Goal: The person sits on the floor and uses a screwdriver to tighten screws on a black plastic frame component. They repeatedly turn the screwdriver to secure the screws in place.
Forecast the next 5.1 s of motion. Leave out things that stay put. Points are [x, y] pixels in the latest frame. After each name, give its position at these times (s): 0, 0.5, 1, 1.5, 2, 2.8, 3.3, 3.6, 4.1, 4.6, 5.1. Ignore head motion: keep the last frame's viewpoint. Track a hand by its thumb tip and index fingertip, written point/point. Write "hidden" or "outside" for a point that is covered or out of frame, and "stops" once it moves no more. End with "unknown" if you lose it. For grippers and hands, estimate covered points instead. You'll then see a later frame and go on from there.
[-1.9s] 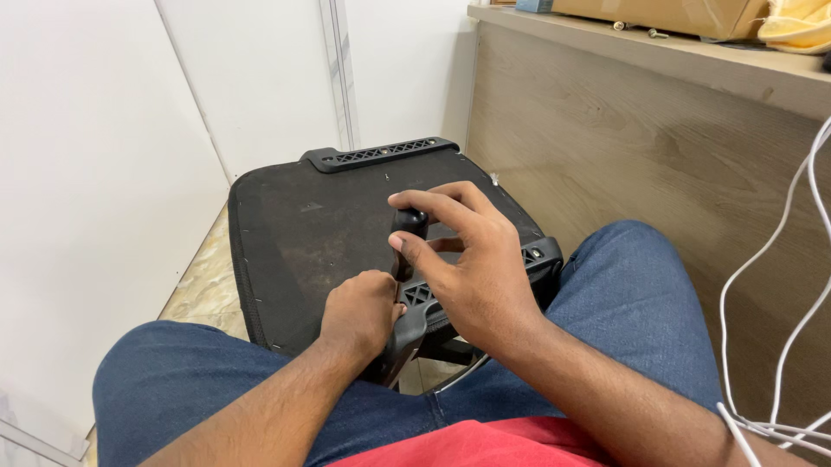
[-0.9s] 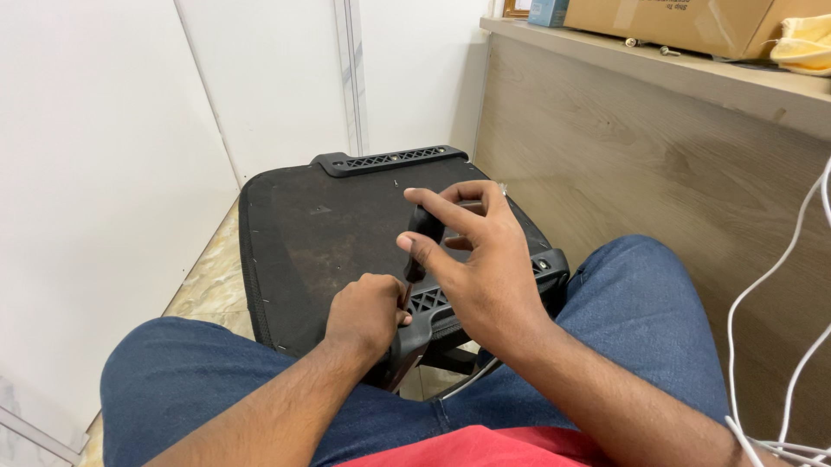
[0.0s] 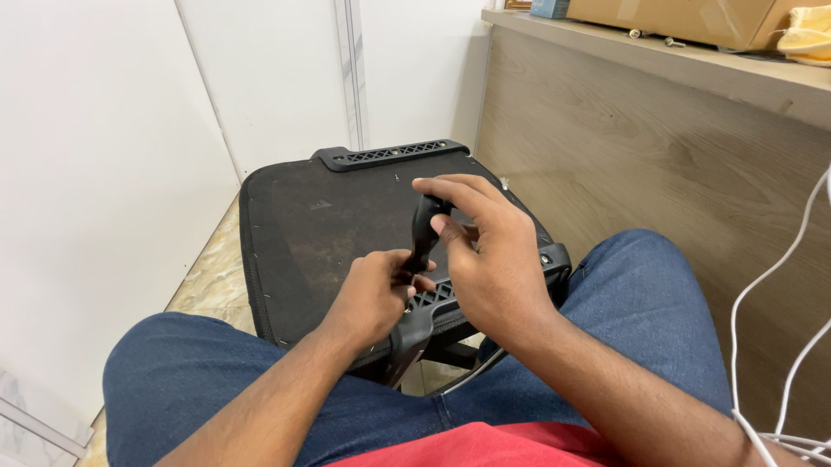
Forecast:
left hand: [408, 287]/[429, 268] [410, 283]/[424, 276] [410, 285]/[423, 281] [419, 286]/[418, 287] [427, 292]/[416, 284] [401, 283]/[421, 263] [409, 282]/[417, 263] [411, 284]/[418, 269] [415, 298]/[410, 274] [396, 315]/[398, 301] [410, 314]/[397, 310]
right hand: [438, 220]/[416, 187] [424, 226]/[415, 185] [434, 223]/[425, 185] [434, 228]/[436, 187] [437, 211]/[432, 184] [439, 208]/[433, 185] [440, 211]/[425, 182] [433, 207]/[431, 195] [427, 216]/[427, 179] [426, 219]/[425, 197] [446, 222]/[433, 191]

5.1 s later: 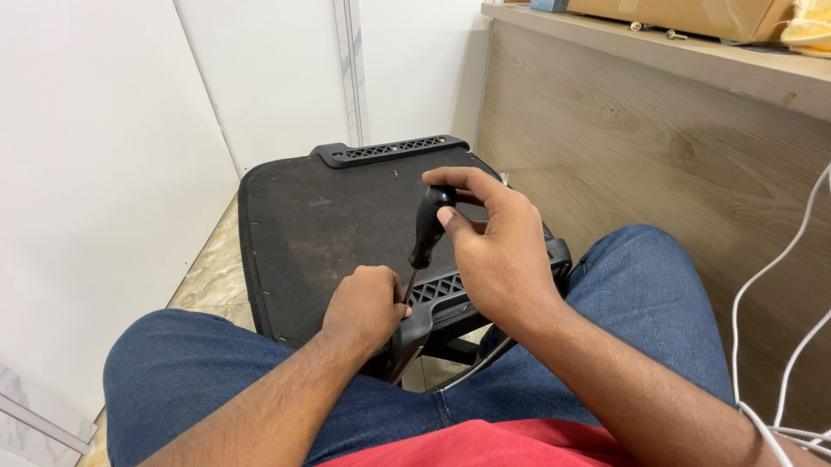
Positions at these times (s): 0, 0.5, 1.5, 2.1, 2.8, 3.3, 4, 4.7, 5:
right hand: [446, 218]/[432, 187] [431, 216]/[412, 177] [418, 217]/[418, 191] [432, 206]/[424, 180] [421, 215]/[421, 196] [442, 211]/[423, 188] [422, 214]/[418, 201] [426, 210]/[436, 188] [429, 211]/[427, 182]

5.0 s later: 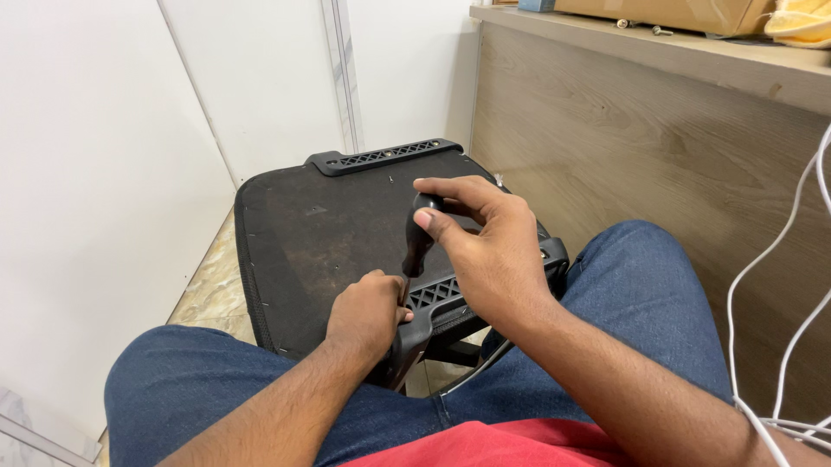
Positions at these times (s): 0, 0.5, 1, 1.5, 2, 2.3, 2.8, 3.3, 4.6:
left hand: [413, 313]/[398, 309] [413, 313]/[397, 310] [413, 316]/[395, 317] [417, 317]/[396, 311] [417, 313]/[399, 309] [417, 313]/[394, 309] [406, 296]/[425, 269] [408, 280]/[416, 232] [425, 287]/[418, 255]
right hand: [422, 217]/[418, 188] [414, 218]/[416, 193] [423, 223]/[414, 196] [423, 216]/[419, 179] [413, 222]/[410, 197] [429, 213]/[411, 183] [429, 218]/[415, 193] [427, 236]/[453, 160] [415, 276]/[432, 258]

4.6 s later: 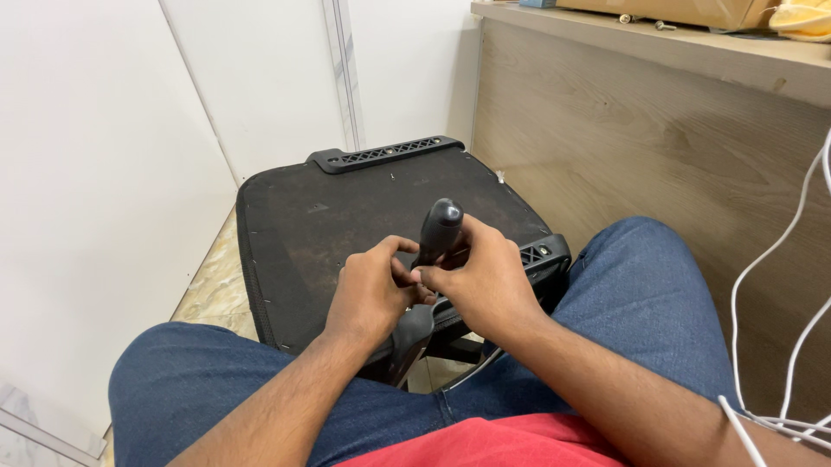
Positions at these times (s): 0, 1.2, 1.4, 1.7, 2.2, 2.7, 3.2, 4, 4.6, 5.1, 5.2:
black-handled screwdriver: [434, 244] [447, 239] [432, 230] [435, 233] [450, 245] [452, 244] [452, 244] [445, 243] [436, 241] [422, 241] [423, 243]
left hand: [426, 285]/[418, 252] [413, 282]/[419, 233] [418, 288]/[415, 236] [427, 293]/[419, 253] [408, 312]/[406, 303] [407, 304]/[403, 313] [408, 305]/[402, 316] [408, 305]/[401, 310] [405, 313]/[397, 312] [412, 308]/[397, 308] [413, 310]/[398, 312]
right hand: [416, 274]/[432, 255] [429, 256]/[457, 198] [424, 250]/[450, 202] [426, 248]/[450, 220] [437, 231]/[458, 194] [434, 231]/[459, 186] [435, 235]/[458, 187] [435, 239]/[443, 188] [438, 241]/[425, 182] [422, 236]/[411, 181] [415, 230]/[414, 187]

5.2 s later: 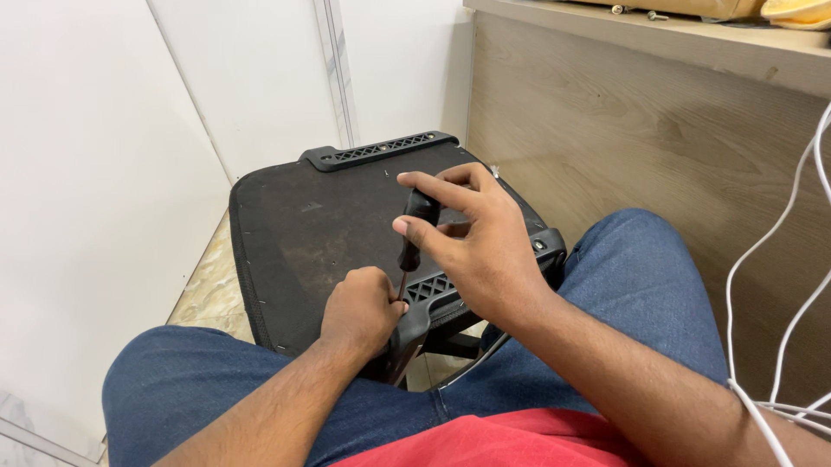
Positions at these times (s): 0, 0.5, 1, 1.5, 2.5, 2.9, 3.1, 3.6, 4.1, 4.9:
right hand: [404, 227]/[402, 184] [420, 223]/[389, 185] [408, 213]/[404, 182] [425, 213]/[415, 181] [426, 218]/[405, 191] [399, 228]/[401, 201] [408, 224]/[411, 202] [395, 226]/[390, 191] [423, 219]/[404, 186] [427, 221]/[410, 173]

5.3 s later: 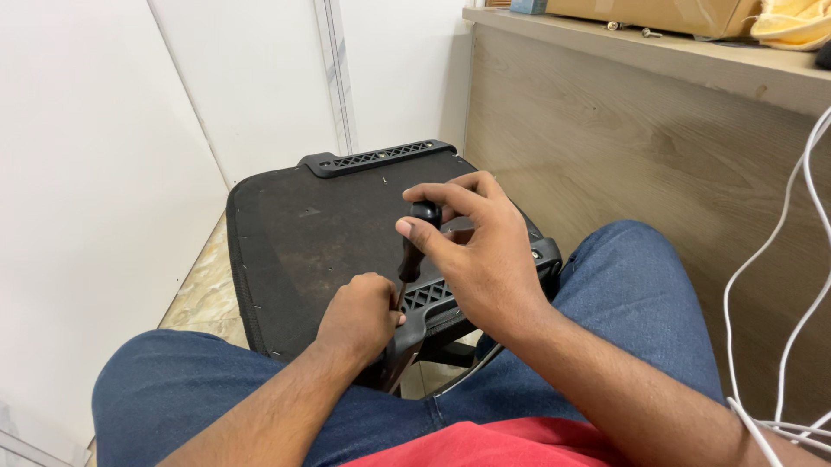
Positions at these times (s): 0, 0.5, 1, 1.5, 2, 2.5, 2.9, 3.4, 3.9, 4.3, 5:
right hand: [405, 229]/[406, 203] [411, 229]/[395, 200] [407, 229]/[403, 209] [410, 225]/[401, 197] [418, 225]/[411, 199] [408, 223]/[399, 194] [422, 224]/[399, 201] [421, 226]/[399, 184] [419, 232]/[399, 210] [412, 230]/[405, 191] [408, 232]/[409, 194]

